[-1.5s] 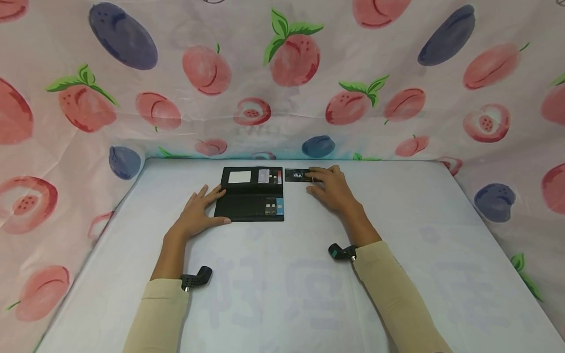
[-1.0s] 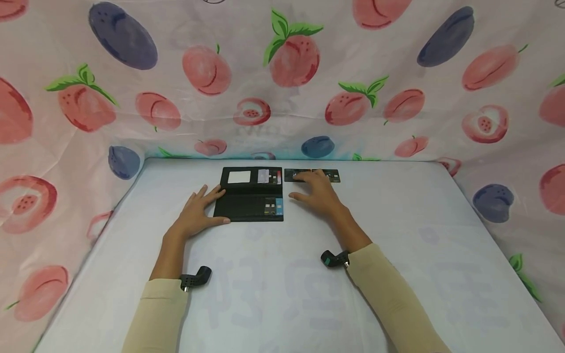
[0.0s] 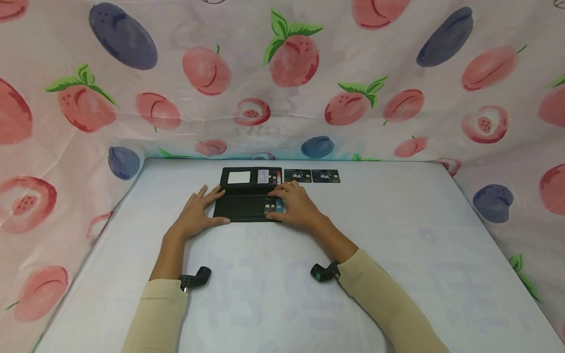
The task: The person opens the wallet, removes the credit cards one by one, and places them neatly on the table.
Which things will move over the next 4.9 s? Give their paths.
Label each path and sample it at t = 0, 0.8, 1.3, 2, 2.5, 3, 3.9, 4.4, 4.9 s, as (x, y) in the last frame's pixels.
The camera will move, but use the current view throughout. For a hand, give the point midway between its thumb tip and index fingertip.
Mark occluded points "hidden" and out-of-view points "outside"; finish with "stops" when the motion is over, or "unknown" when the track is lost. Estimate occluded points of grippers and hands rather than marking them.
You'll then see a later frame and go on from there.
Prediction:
black VIP card: (267, 206) (268, 205) (271, 204) (274, 204) (275, 204) (276, 205) (284, 202) (289, 198) (298, 193)
right hand: (269, 205) (269, 206) (273, 206) (281, 205) (279, 205) (281, 205) (292, 201) (297, 197) (305, 191)

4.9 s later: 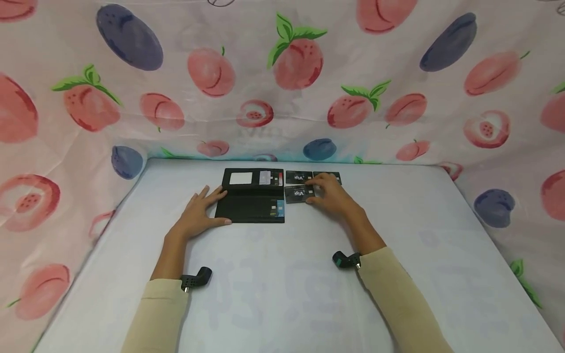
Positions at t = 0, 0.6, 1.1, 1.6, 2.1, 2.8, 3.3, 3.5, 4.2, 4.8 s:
black VIP card: (299, 194) (313, 187) (321, 185) (329, 180) (337, 177) (350, 178) stops
right hand: (307, 192) (321, 186) (329, 183) (338, 178) (346, 174) (358, 176) (362, 176) stops

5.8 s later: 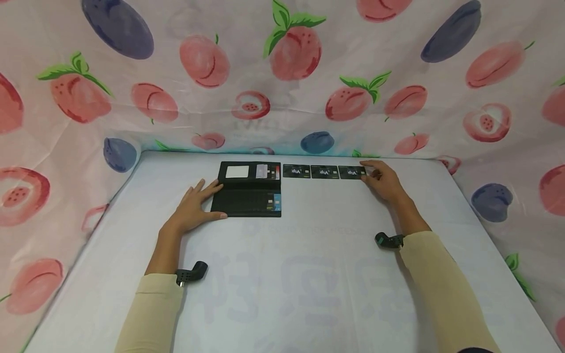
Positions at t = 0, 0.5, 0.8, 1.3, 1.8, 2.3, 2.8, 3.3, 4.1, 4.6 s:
right hand: (363, 170) (350, 173) (335, 176) (317, 184) (301, 189) (286, 193) (275, 199) (272, 201) (277, 201) (278, 202)

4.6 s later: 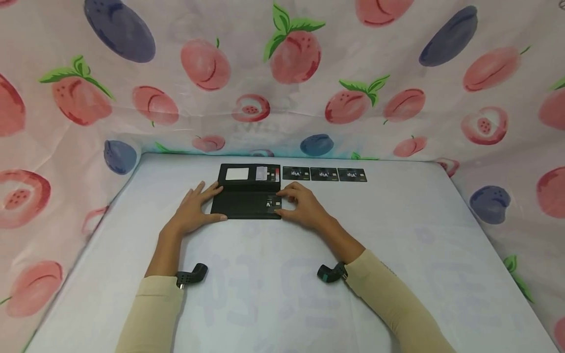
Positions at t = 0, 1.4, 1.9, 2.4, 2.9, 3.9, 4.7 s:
black VIP card: (274, 204) (279, 204) (284, 204) (290, 203) (301, 199) (324, 190) (341, 183)
right hand: (277, 204) (285, 204) (292, 204) (299, 201) (309, 198) (332, 188) (350, 181)

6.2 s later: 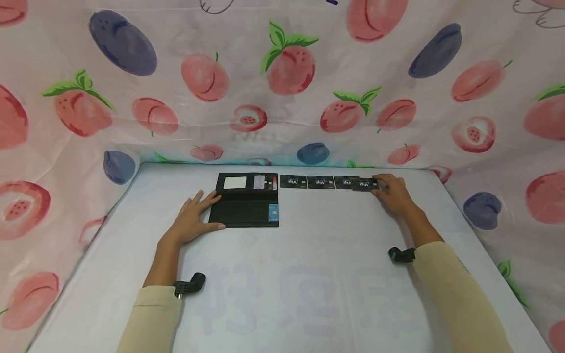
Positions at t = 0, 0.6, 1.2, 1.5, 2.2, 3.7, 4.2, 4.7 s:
right hand: (374, 184) (384, 183) (384, 184) (383, 183) (382, 181) (312, 202) (291, 208) (279, 213)

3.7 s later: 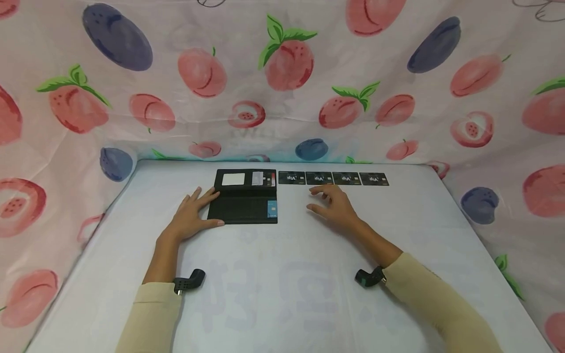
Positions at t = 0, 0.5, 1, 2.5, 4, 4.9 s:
blue VIP card: (272, 209) (272, 209) (272, 209) (274, 208) (281, 207) (293, 197)
right hand: (310, 199) (289, 205) (278, 210) (277, 208) (290, 206) (304, 197)

